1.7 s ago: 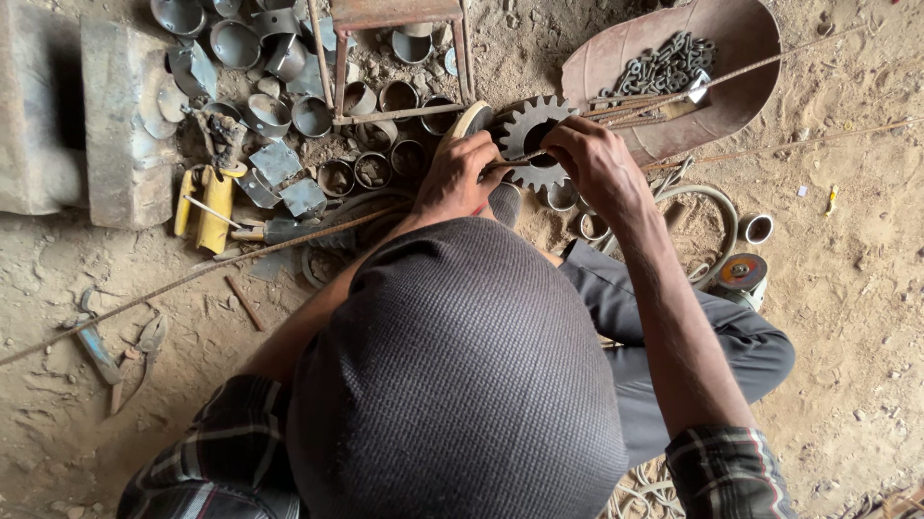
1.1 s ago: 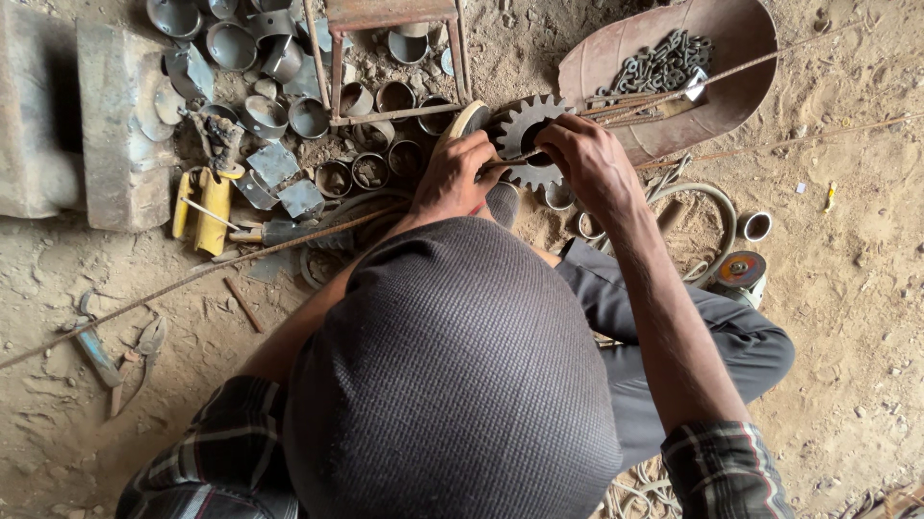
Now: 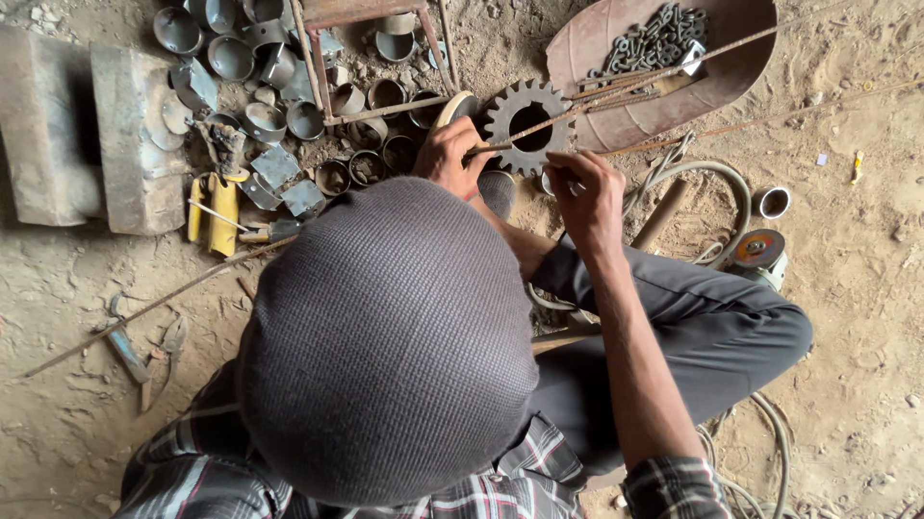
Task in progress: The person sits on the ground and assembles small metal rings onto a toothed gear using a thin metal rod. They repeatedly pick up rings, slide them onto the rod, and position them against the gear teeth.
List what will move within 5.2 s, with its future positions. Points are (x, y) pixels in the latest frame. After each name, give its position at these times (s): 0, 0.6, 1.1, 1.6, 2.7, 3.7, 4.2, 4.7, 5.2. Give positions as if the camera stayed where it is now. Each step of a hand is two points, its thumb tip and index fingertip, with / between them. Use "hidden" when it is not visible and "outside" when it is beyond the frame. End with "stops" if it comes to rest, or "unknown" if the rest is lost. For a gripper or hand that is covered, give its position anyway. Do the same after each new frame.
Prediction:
short metal rod piece: (491, 148) (493, 149) (491, 146) (496, 142) (494, 142) (491, 142) (483, 141) (475, 148) (472, 150)
right hand: (549, 167)/(549, 156) (526, 133)/(524, 126) (526, 135)/(522, 125) (528, 132)/(526, 122) (524, 128)/(521, 123) (577, 218)/(574, 210) (552, 202)/(558, 190) (594, 151)/(609, 142) (669, 104)/(677, 105)

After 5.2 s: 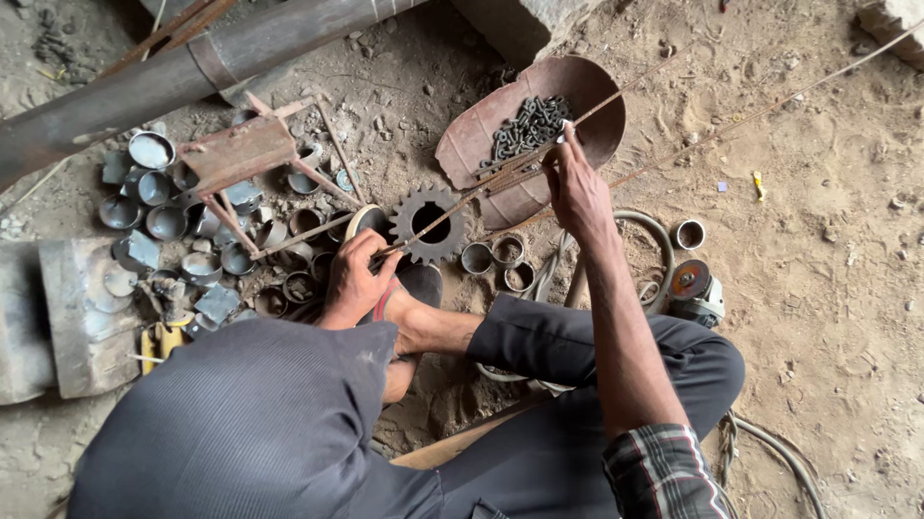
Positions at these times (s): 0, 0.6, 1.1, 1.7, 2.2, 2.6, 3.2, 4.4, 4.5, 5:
long thin rusty metal rod: (474, 193) (467, 196) (467, 185) (467, 192) (466, 193) (465, 192) (466, 184) (488, 209) stops
right hand: (547, 162)/(557, 160) (600, 114)/(612, 104) (655, 82)/(655, 81) (596, 95)/(592, 101) (595, 98)/(590, 100) (591, 101)/(587, 102) (586, 113)/(581, 113) (586, 224)/(589, 222) (583, 225)/(589, 222) (563, 226)/(568, 221)

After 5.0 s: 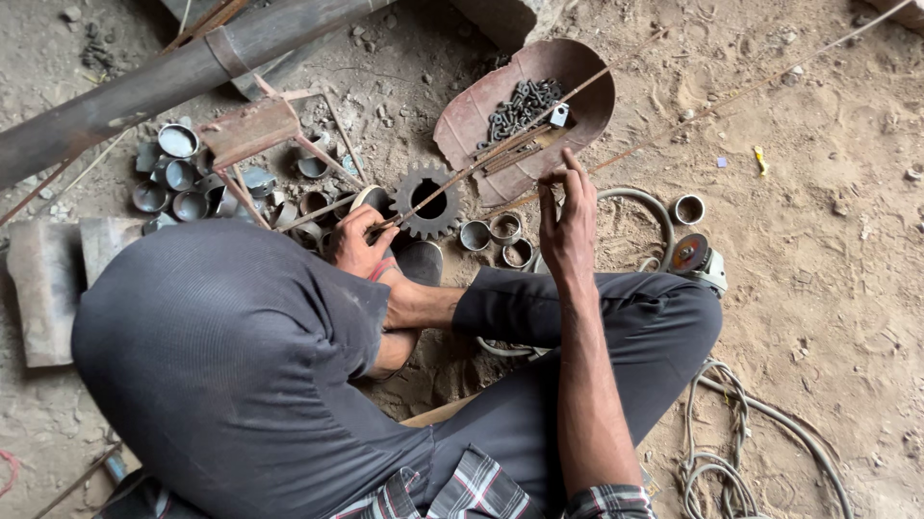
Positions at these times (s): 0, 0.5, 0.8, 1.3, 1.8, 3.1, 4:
short metal rod piece: (387, 222) (385, 224) (381, 208) (388, 215) (416, 194) (428, 181) (439, 180)
left hand: (397, 231)/(381, 227) (397, 233)/(382, 229) (396, 232)/(386, 222) (399, 220)/(392, 217) (428, 204)/(420, 201) (433, 195)/(436, 187) (443, 196)/(447, 189)
right hand: (543, 185)/(548, 180) (497, 212)/(498, 201) (470, 230)/(471, 219) (493, 205)/(496, 195) (506, 199)/(510, 191) (517, 194)/(522, 184) (517, 191)/(523, 183)

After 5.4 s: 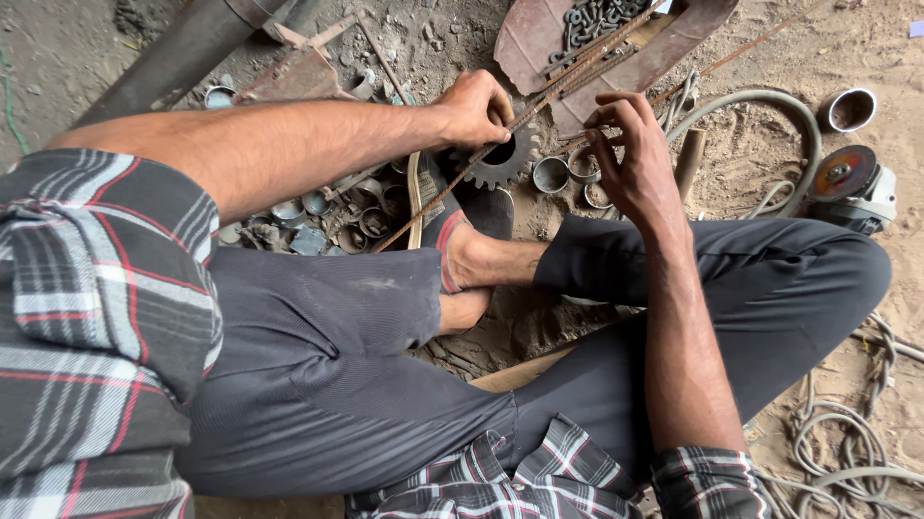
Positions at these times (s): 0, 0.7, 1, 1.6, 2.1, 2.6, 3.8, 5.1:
long thin rusty metal rod: (534, 108) (526, 114) (501, 128) (497, 127) (498, 126) (502, 125) (501, 123) (515, 110)
short metal rod piece: (497, 118) (506, 114) (487, 153) (487, 153) (487, 152) (490, 150) (487, 151) (410, 144)
left hand: (504, 136)/(508, 125) (504, 135)/(506, 124) (501, 136)/(498, 126) (499, 130)/(497, 123) (498, 129)/(499, 125) (497, 129)/(498, 125) (497, 128)/(498, 122) (428, 147)/(412, 147)
right hand: (587, 132)/(594, 120) (574, 132)/(576, 126) (493, 171)/(489, 157) (470, 186)/(475, 177) (469, 184)/(472, 174) (472, 183)/(473, 173) (475, 187)/(474, 176) (511, 166)/(509, 156)

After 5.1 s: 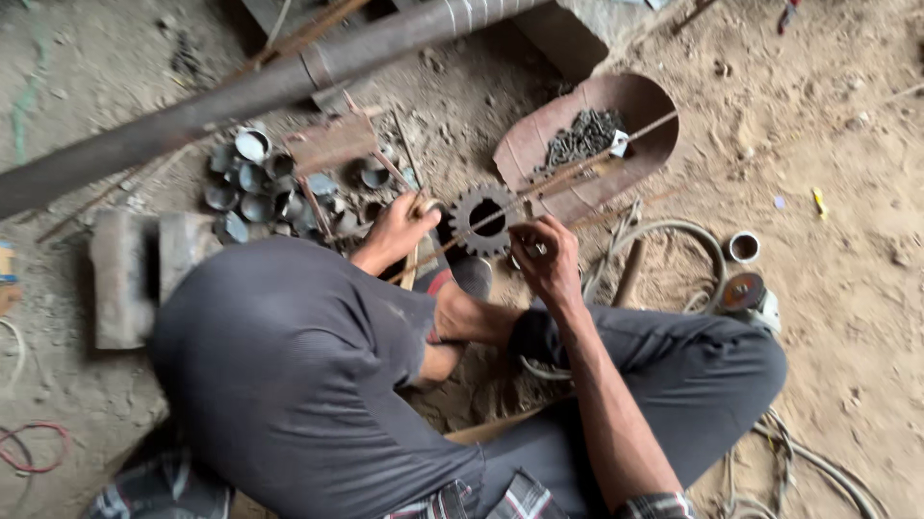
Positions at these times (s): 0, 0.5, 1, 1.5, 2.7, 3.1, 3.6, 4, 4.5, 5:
long thin rusty metal rod: (525, 196) (516, 209) (520, 193) (521, 193) (523, 193) (520, 195) (535, 205) (534, 216) (543, 220) (538, 228)
short metal rod piece: (427, 208) (446, 237) hidden hidden hidden hidden (462, 238) (446, 263) (492, 243) (469, 197)
left hand: (443, 213)/(428, 211) (455, 261)/(437, 249) (405, 314)/(383, 306) (393, 321)/(369, 312) (392, 317)/(366, 302) (395, 317)/(375, 307) (413, 304)/(400, 296) (456, 272)/(448, 266) (502, 250)/(496, 248) (479, 208)/(477, 205)
right hand: (514, 238)/(514, 230) (489, 239)/(486, 231) (484, 224)/(483, 224) (488, 221)/(482, 222) (495, 225)/(483, 223) (491, 224)/(480, 218) (521, 280)/(517, 276) (548, 290)/(545, 281) (556, 293)/(557, 284) (557, 292)/(554, 286)

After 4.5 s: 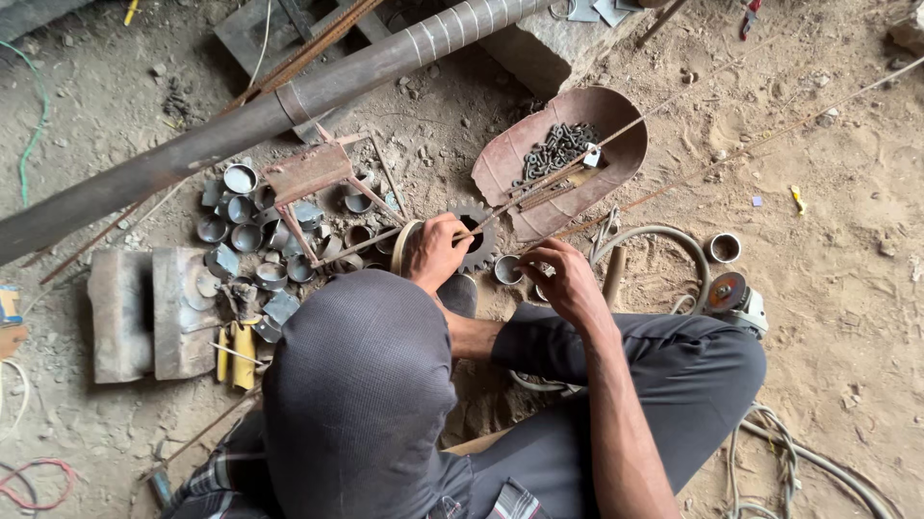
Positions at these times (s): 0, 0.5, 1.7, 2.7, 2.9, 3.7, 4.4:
short metal rod piece: (462, 235) (433, 191) (427, 206) (436, 219) stops
left hand: (472, 240)/(467, 239) (443, 200)/(441, 198) (414, 209)/(403, 198) (421, 223)/(415, 211) stops
right hand: (520, 269)/(521, 261) (522, 268)/(518, 263) (530, 251)/(532, 247) (570, 233)/(573, 230) (576, 231)/(579, 228) (552, 246)/(557, 241) (546, 245)/(552, 244)

